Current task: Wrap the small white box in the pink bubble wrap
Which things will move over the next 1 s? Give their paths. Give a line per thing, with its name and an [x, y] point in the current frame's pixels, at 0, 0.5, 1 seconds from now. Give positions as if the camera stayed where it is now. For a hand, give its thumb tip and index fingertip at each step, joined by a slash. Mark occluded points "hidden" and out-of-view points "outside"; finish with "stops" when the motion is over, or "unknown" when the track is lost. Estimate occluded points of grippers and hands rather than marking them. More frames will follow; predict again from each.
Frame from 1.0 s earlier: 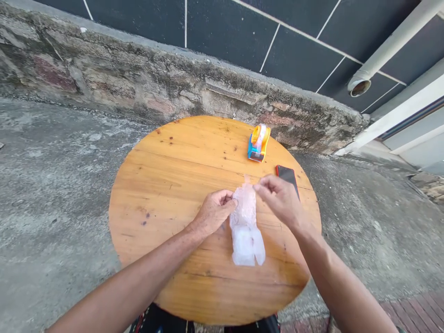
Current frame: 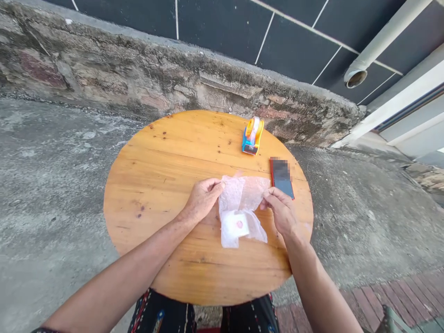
left hand: [225, 184]/[223, 195] [219, 181]/[216, 180] [249, 198]/[232, 199]

